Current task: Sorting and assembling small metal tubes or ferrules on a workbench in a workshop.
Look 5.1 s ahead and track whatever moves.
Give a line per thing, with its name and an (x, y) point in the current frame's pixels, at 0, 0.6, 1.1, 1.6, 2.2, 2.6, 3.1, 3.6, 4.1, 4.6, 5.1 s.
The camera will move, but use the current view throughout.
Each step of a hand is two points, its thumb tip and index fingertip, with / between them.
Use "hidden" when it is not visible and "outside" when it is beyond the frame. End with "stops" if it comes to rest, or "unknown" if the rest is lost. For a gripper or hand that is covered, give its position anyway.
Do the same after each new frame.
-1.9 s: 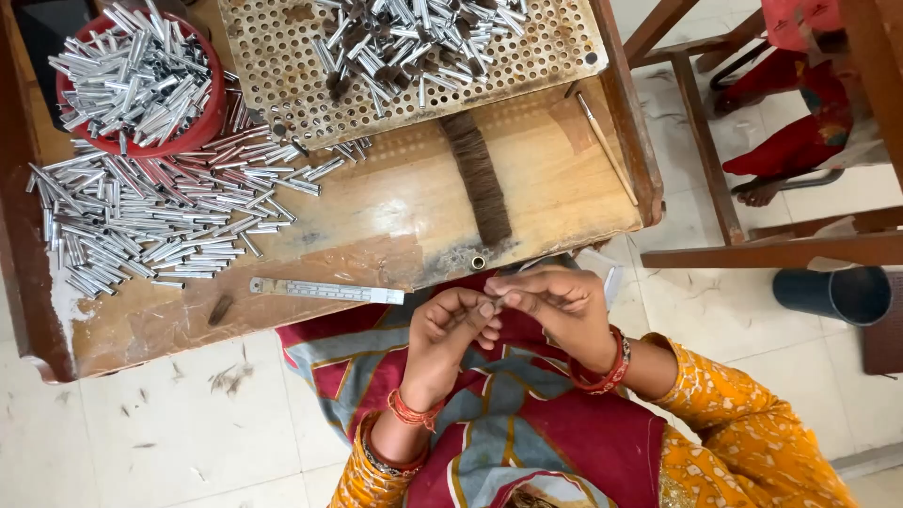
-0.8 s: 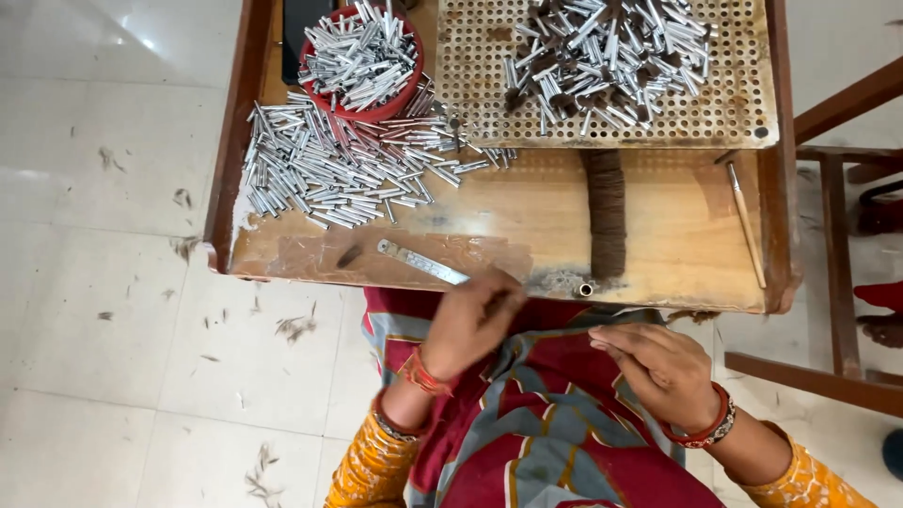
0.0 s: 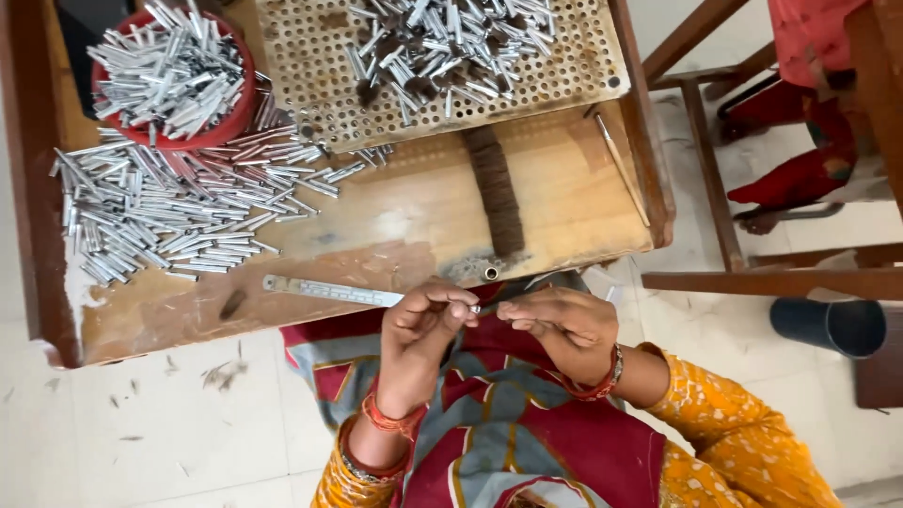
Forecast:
wooden stick with metal tip: (622, 169) (622, 169) (622, 169) (622, 169) (622, 169) (622, 169) (622, 169) (622, 169) (627, 181) (540, 292) (541, 300)
silver metal ferrule: (473, 309) (499, 326) (492, 322) (489, 315) (493, 314) (496, 319) (490, 307) (485, 300) (458, 274) (453, 271) (468, 274)
brown bristle tuft: (491, 308) (509, 324) (502, 321) (498, 314) (511, 315) (507, 319) (504, 305) hidden hidden hidden hidden
left hand: (463, 308)/(469, 300) (485, 320)/(485, 314) (482, 317)/(479, 312) (480, 313)/(476, 307) (482, 317)/(472, 303) (486, 318)/(482, 310) (478, 312)/(473, 304) (483, 308)/(480, 286) (464, 283)/(461, 271) (453, 276)/(448, 264) (467, 283)/(457, 272)
right hand: (525, 315)/(513, 308) (524, 324)/(520, 314) (516, 324)/(509, 312) (510, 325)/(502, 303) (516, 339)/(513, 293) (517, 330)/(507, 306) (505, 344)/(509, 291) (507, 312)/(508, 295) (616, 171)/(624, 135) (529, 300)/(505, 282) (532, 299)/(502, 283)

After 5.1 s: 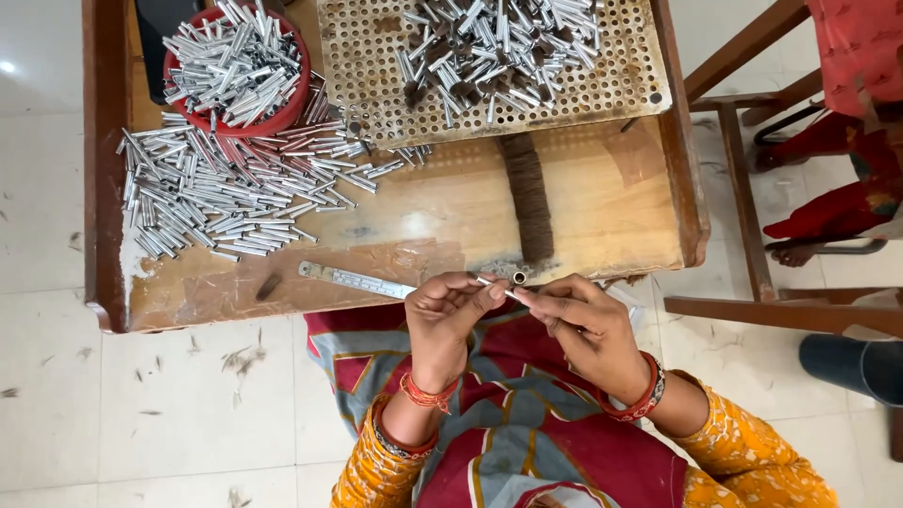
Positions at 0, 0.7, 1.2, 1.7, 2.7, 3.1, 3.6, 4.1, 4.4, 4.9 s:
wooden stick with metal tip: (562, 316) (664, 215) stops
silver metal ferrule: (492, 285) (506, 296) (507, 299) (503, 311) (469, 302) (466, 302) (577, 242) (606, 205) stops
brown bristle tuft: hidden (521, 292) (518, 293) (506, 297) (449, 297) (446, 296) (558, 229) (583, 201) stops
left hand: (491, 293)/(482, 282) (513, 311)/(511, 296) (514, 315)/(512, 302) (509, 322)/(487, 310) (416, 311)/(417, 283) (412, 314)/(418, 283) (444, 296)/(429, 272) (534, 239)/(531, 228) (537, 239)/(533, 225) (533, 252)/(529, 227)
right hand: (552, 315)/(525, 296) (534, 294)/(530, 277) (523, 291)/(524, 286) (512, 314)/(514, 305) (473, 313)/(461, 298) (467, 313)/(455, 298) (580, 256)/(576, 237) (574, 282)/(553, 263) (580, 278)/(555, 262) (552, 276)/(549, 260)

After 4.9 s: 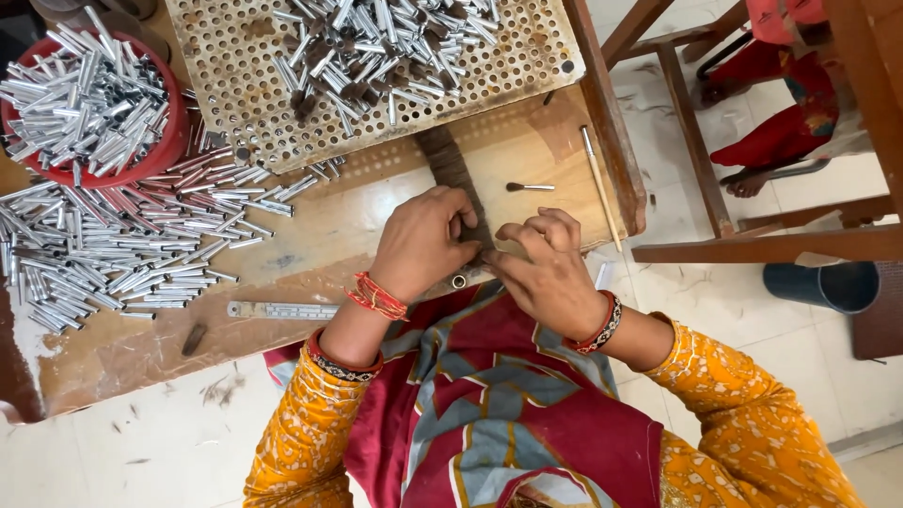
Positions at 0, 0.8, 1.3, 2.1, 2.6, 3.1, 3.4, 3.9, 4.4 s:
brown bristle tuft: (484, 258) (444, 283) (415, 301) (476, 326) (476, 309) (477, 281) (473, 283) (471, 297) (474, 285)
small brass cup mould: (459, 281) (459, 281) (459, 281) (459, 281) (459, 281) (475, 285) (472, 286) (470, 301) (474, 286)
left hand: (473, 250)/(463, 226) (476, 242)/(469, 223) (438, 294)/(421, 288) (483, 329)/(485, 332) (437, 317)/(435, 314) (466, 294)/(466, 276) (463, 294)/(465, 278) (465, 310)/(440, 272) (457, 314)/(434, 255)
right hand: (496, 272)/(489, 258) (501, 284)/(494, 273) (512, 298)/(493, 276) (498, 345)/(490, 319) (508, 309)/(502, 302) (494, 279)/(487, 272) (488, 292)/(477, 274) (486, 320)/(468, 284) (479, 297)/(473, 279)

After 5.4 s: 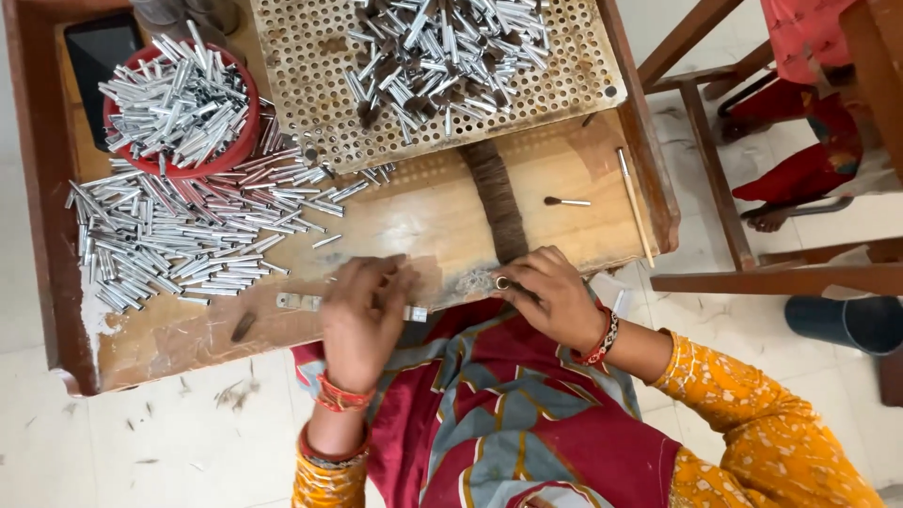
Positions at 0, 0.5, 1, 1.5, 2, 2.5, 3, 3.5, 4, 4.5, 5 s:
brown bristle tuft: (502, 282) (500, 286) (502, 288) (498, 285) (499, 287) (523, 310) (515, 328) (526, 332) (513, 337) hidden hidden
left hand: (407, 278)/(396, 265) (505, 304)/(484, 284) (508, 302)/(487, 281) (495, 295)/(485, 281) (493, 298)/(487, 287) (499, 321)/(513, 318) (506, 331)/(513, 333) (505, 337)/(505, 336) (503, 347)/(505, 341) (510, 507)/(525, 489) (527, 507)/(530, 495)
right hand: (505, 296)/(499, 276) (508, 297)/(498, 276) (513, 302)/(497, 279) (511, 304)/(496, 277) (499, 294)/(492, 280) (527, 310)/(518, 302) (531, 328)/(520, 320) (528, 348)/(512, 309) (527, 351)/(514, 338) (530, 336)/(523, 329) (534, 333)/(527, 325)

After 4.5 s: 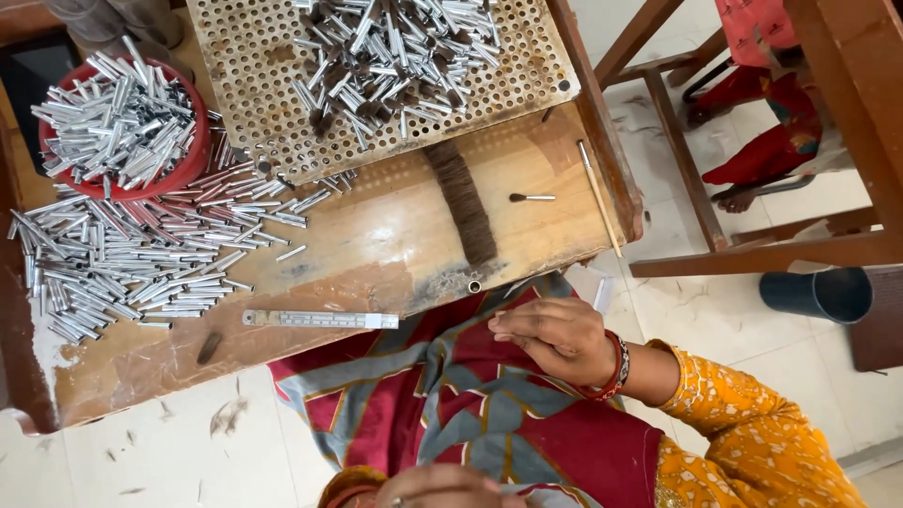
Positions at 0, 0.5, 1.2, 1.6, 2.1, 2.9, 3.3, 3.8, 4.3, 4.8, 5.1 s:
silver metal ferrule: hidden (528, 501) (480, 333) (483, 340) (474, 327) (475, 326) (480, 333) (474, 327) (470, 327) (445, 303) (435, 291)
left hand: outside/(508, 491) outside/(506, 499) (466, 327)/(461, 320) (468, 332)/(466, 326) (462, 325)/(458, 321) (464, 331)/(454, 319) (468, 331)/(464, 325) (464, 330)/(456, 322) (461, 326)/(453, 320) (444, 309)/(443, 296) (432, 299)/(430, 283)
right hand: (510, 334)/(502, 328) (514, 331)/(505, 324) (502, 336)/(496, 325) (502, 339)/(493, 326) (497, 334)/(484, 317) (503, 352)/(493, 304) (500, 342)/(488, 320) (495, 358)/(495, 311) (491, 352)/(478, 311) (599, 191)/(618, 156) (592, 204)/(586, 164)

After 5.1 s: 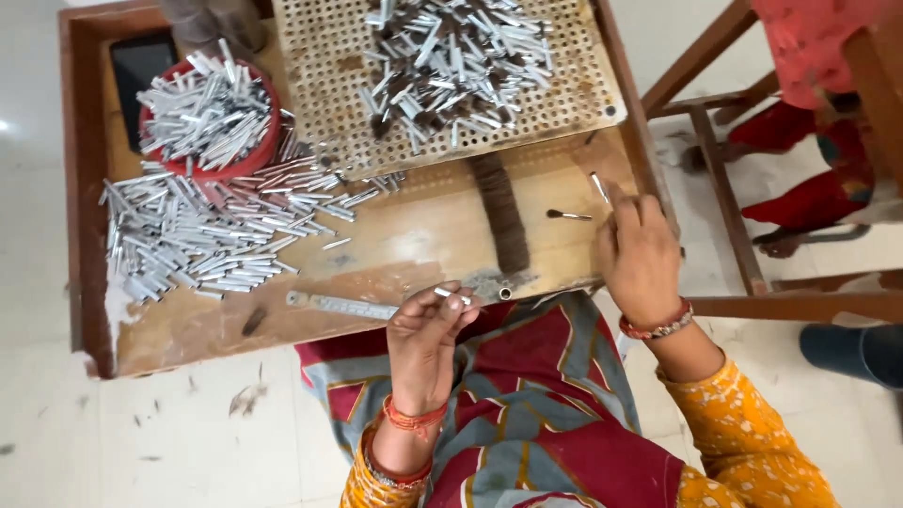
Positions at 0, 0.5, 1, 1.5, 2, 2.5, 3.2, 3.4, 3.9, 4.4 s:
wooden stick with metal tip: (621, 226) (546, 323) (542, 328) (634, 201) stops
brown bristle tuft: hidden hidden hidden hidden (508, 310) (510, 309) (439, 321) (427, 316) (423, 313) (435, 305)
silver metal ferrule: (453, 295) (465, 296) (475, 299) (484, 305) (495, 316) (499, 318) (458, 323) (447, 319) (443, 316) (455, 309)
left hand: (450, 302)/(449, 287) (462, 299)/(460, 287) (473, 308)/(463, 298) (494, 311)/(488, 302) (504, 325)/(498, 315) (508, 328)/(501, 317) (434, 352)/(427, 335) (394, 327)/(380, 304) (391, 329)/(383, 304) (398, 327)/(384, 306)
right hand: (612, 221)/(608, 181) (540, 321)/(505, 303) (532, 322)/(503, 306) (564, 255)/(553, 237) (510, 310)/(507, 302) (513, 309)/(512, 303) (465, 333)/(459, 319) (459, 328)/(444, 314) (452, 323)/(434, 312) (465, 316)/(449, 303)

